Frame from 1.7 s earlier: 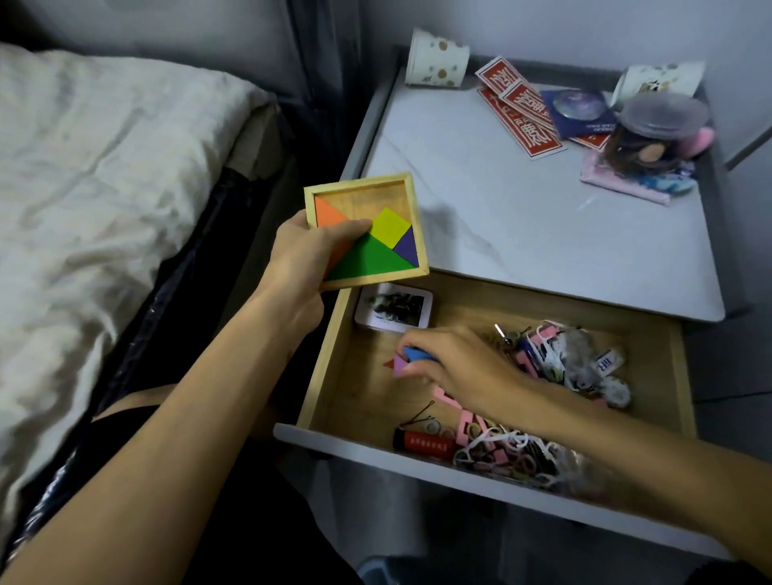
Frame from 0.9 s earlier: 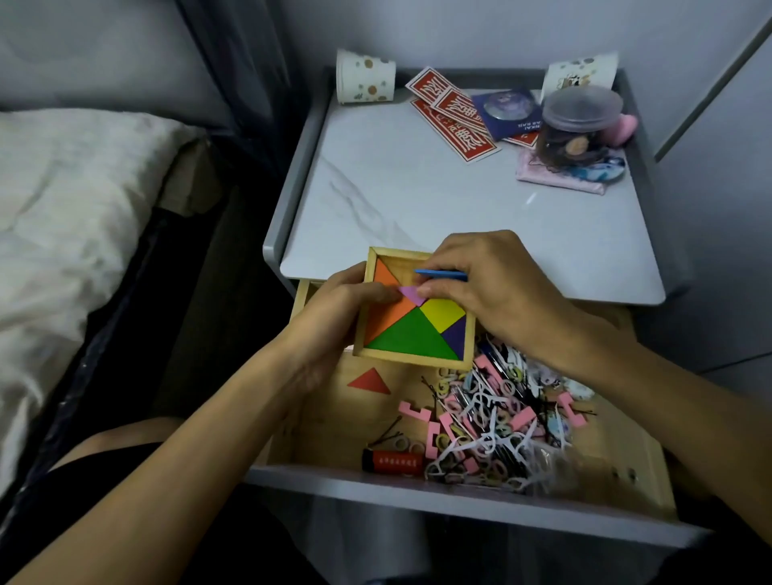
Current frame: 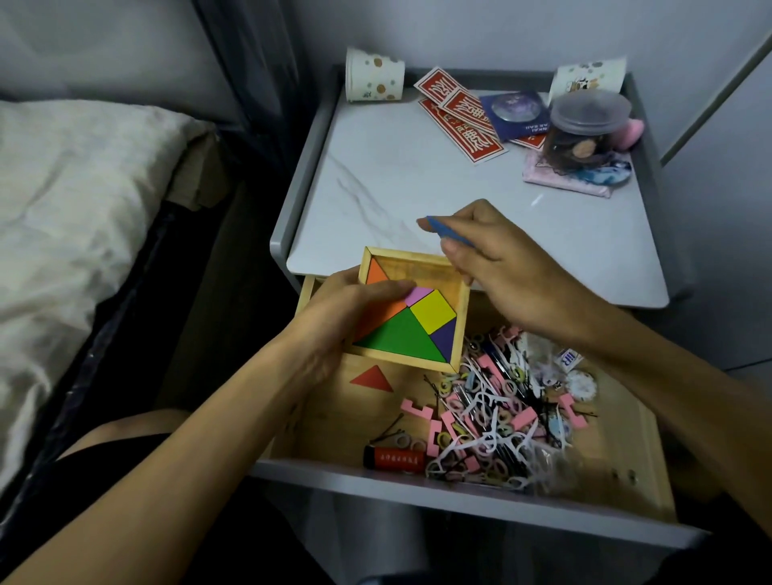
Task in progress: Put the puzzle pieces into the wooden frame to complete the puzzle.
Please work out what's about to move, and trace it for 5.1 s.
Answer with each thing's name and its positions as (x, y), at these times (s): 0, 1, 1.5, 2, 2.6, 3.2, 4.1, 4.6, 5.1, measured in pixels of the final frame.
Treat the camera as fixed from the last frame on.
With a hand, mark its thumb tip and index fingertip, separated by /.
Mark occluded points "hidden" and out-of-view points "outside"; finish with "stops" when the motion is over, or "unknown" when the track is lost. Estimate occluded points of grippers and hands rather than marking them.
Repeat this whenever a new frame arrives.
wooden tangram puzzle frame: (408, 310) (416, 316) (394, 308) (301, 253) (315, 262) (395, 297) (392, 292) (377, 296) (330, 283)
blue parallelogram puzzle piece: (449, 233) (417, 279) (389, 269) (270, 234) (290, 236) (384, 260) (379, 256) (360, 264) (308, 257)
small lilac triangle puzzle piece: (417, 294) (425, 303) (400, 293) (290, 241) (306, 246) (396, 278) (389, 272) (374, 279) (324, 270)
red triangle puzzle piece: (373, 379) (373, 379) (373, 379) (372, 378) (391, 361) (430, 257) (422, 255) (404, 258) (351, 246)
left hand: (412, 291)/(413, 287) (422, 296)/(419, 289) (392, 276)/(396, 280) (306, 241)/(300, 237) (324, 253)/(305, 238) (414, 290)/(382, 263) (406, 280)/(386, 265) (361, 318)/(352, 278) (318, 301)/(302, 269)
right hand: (441, 238)/(419, 220) (439, 265)/(439, 261) (437, 252)/(432, 262) (378, 387)/(367, 371) (389, 365)/(383, 360) (429, 252)/(431, 241) (423, 272)/(416, 270) (423, 284)/(408, 289) (381, 462)/(366, 433)

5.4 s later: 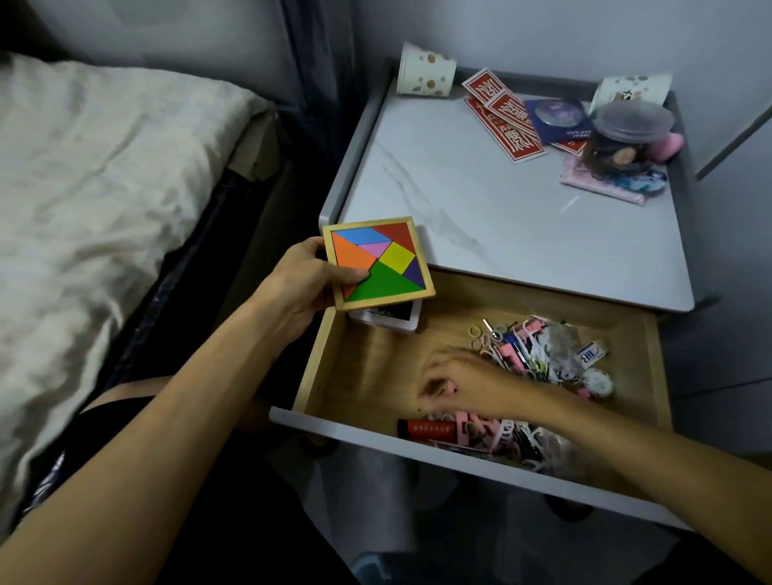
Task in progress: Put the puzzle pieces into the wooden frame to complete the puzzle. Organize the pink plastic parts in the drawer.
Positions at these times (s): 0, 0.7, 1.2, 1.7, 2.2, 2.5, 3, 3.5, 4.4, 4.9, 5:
wooden tangram puzzle frame: (379, 263) (380, 371) (372, 364) stops
blue parallelogram puzzle piece: (361, 235) (382, 347) (371, 340) stops
small lilac triangle puzzle piece: (375, 248) (386, 358) (375, 352) stops
red triangle puzzle piece: (397, 233) (409, 351) (399, 344) stops
red tube with black cap: (427, 429) (427, 429) (427, 429) (427, 429) (427, 429) (427, 429) (427, 429) (438, 383) (583, 350) stops
long pink notched plastic bar: (511, 357) (511, 357) (511, 357) (511, 357) (511, 357) (511, 357) (511, 357) (511, 357) (504, 351) (500, 348) (493, 347)
left hand: (364, 279)/(351, 250) (357, 295)/(329, 278) (362, 310)/(339, 294) (369, 309)/(344, 295) (371, 310)/(343, 304) (373, 294)/(345, 289) (379, 289)/(352, 276) (382, 289)/(356, 278) (495, 356)/(517, 351) (471, 337)/(496, 320) (464, 342)/(491, 323)
right hand: (422, 404)/(418, 396) (415, 374)/(415, 380) (396, 359)/(403, 371) (381, 371)/(409, 364) (373, 397)/(386, 361) (426, 428)/(394, 411) (424, 413)/(420, 395) (425, 385)/(423, 374) (542, 413)/(533, 396) (474, 426)/(454, 405) (471, 425)/(460, 396)

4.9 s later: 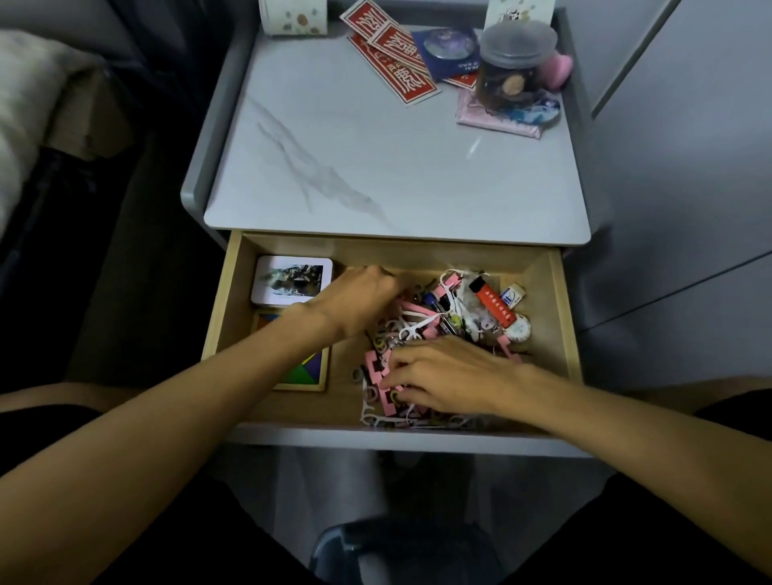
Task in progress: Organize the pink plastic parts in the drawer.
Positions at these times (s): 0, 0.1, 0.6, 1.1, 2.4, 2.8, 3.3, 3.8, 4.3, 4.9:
long pink notched plastic bar: (416, 310) (409, 311) (371, 329) (374, 325) (385, 274) (375, 274) (391, 277) (390, 272) (372, 265) (352, 281)
long pink notched plastic bar: (380, 384) (380, 384) (380, 384) (380, 384) (419, 329) (410, 321) (416, 331) (423, 326) (409, 312) (414, 317)
long pink notched plastic bar: hidden hidden hidden hidden (443, 324) (459, 296) (451, 280) (442, 280) (454, 274) (465, 330)
left hand: (386, 304)/(410, 281) (380, 310)/(405, 285) (344, 332)/(349, 334) (379, 341)/(376, 346) (417, 317)/(392, 303) (404, 307)/(387, 297) (420, 313)/(411, 303) (422, 310)/(411, 300) (408, 298)/(390, 286) (375, 269)/(375, 309)
right hand: (393, 397)/(373, 378) (392, 396)/(380, 367) (392, 372)/(417, 336) (408, 360)/(423, 348) (411, 327)/(419, 329) (445, 309)/(468, 312) (438, 290)/(427, 289) (418, 295)/(417, 298) (437, 281)/(435, 275) (412, 317)/(413, 333)

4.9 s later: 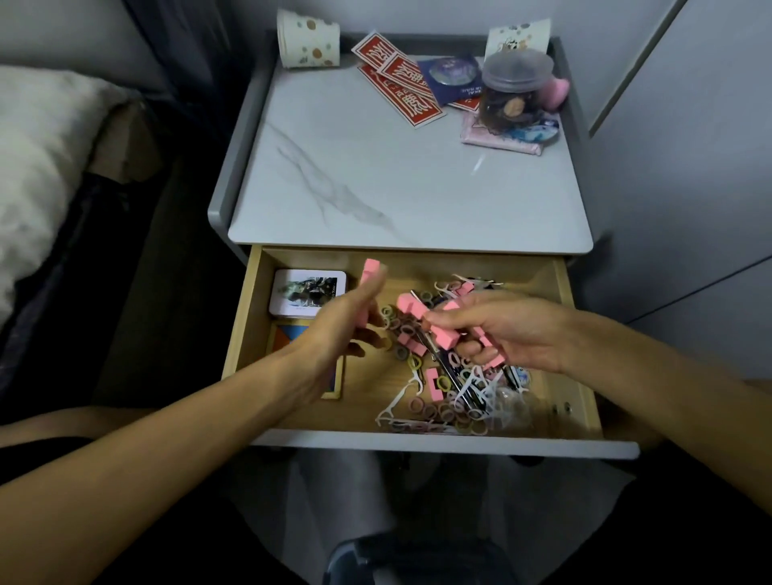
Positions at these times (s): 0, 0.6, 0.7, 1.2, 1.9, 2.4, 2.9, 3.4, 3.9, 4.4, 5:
long pink notched plastic bar: (367, 289) (370, 249) (372, 254) (375, 264) (384, 278) (382, 276) (374, 279) (383, 293) (388, 305) (399, 304) (395, 304)
long pink notched plastic bar: (427, 321) (395, 242) (395, 243) (387, 247) (389, 254) (389, 256) (379, 260) (389, 274) (394, 284) (404, 285) (401, 285)
long pink notched plastic bar: (475, 334) (425, 249) (426, 249) (425, 260) (430, 261) (434, 262) (455, 264) (441, 228) (437, 244) (396, 266) (394, 267)
left hand: (388, 278)/(388, 316) (377, 254)/(388, 263) (381, 263)/(385, 260) (372, 256)/(377, 233) (363, 245)/(378, 243) (359, 251)/(371, 253) (355, 255)/(363, 251) (368, 270)/(377, 265) (374, 279)/(382, 275) (387, 282)/(396, 277) (381, 274)/(392, 276)
right hand: (424, 323)/(425, 338) (389, 248)/(389, 255) (391, 248)/(390, 256) (387, 271)/(379, 253) (389, 275)/(391, 262) (396, 274)/(390, 256) (436, 264)/(421, 245) (434, 229)/(412, 229) (439, 249)/(406, 245) (400, 268)/(386, 251) (399, 268)/(382, 255)

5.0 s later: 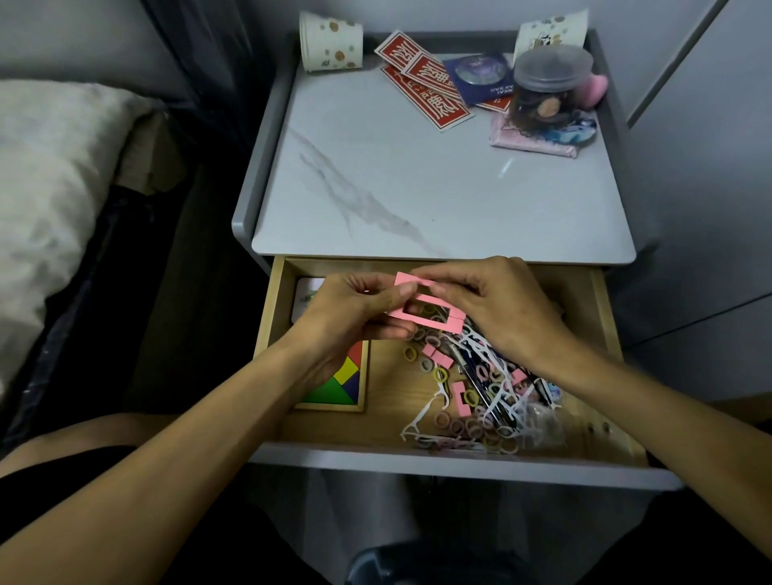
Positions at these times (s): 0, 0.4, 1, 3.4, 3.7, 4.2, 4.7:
long pink notched plastic bar: (425, 320) (420, 319) (392, 308) (311, 436) stops
long pink notched plastic bar: (432, 300) (426, 299) (397, 287) (314, 417) stops
long pink notched plastic bar: (425, 282) (423, 281) (397, 275) (304, 413) stops
left hand: (411, 289)/(422, 290) (405, 287)/(419, 287) (371, 280)/(385, 279) (300, 318)/(274, 314) (300, 313)/(273, 310) (394, 335)/(409, 310) (431, 349)/(450, 339)
right hand: (430, 283)/(411, 269) (427, 284)/(414, 271) (408, 325)/(415, 270) (319, 403)/(296, 398) (325, 407)/(300, 401) (468, 398)/(440, 388) (461, 385)/(453, 375)

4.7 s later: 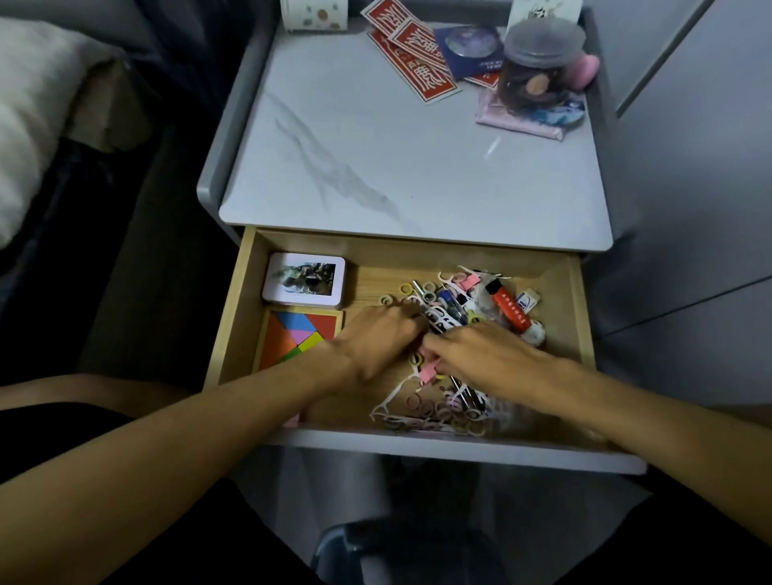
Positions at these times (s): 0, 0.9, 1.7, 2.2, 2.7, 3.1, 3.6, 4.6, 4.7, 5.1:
short pink notched plastic block: (414, 340) (420, 345) (441, 347) (430, 350) (431, 335) (432, 323) (432, 308) (405, 292) stops
short pink notched plastic block: (429, 370) (502, 354) (479, 314) (461, 327) (454, 312) (448, 299) (440, 283) (403, 271) stops
short pink notched plastic block: hidden hidden hidden hidden (517, 347) (513, 345) (455, 279) (435, 273) stops
left hand: (406, 330)/(426, 321) (412, 346)/(417, 341) (430, 350)/(457, 350) (450, 343)/(455, 354) (410, 359)/(431, 359) (414, 327)/(442, 317) (433, 316)/(439, 307) (395, 277)/(399, 267) stops
right hand: (434, 367)/(427, 357) (498, 364)/(497, 352) (474, 333)/(461, 336) (450, 336)/(436, 330) (526, 340)/(526, 332) (529, 339)/(528, 337) (443, 292)/(448, 299) (415, 288)/(410, 267) stops

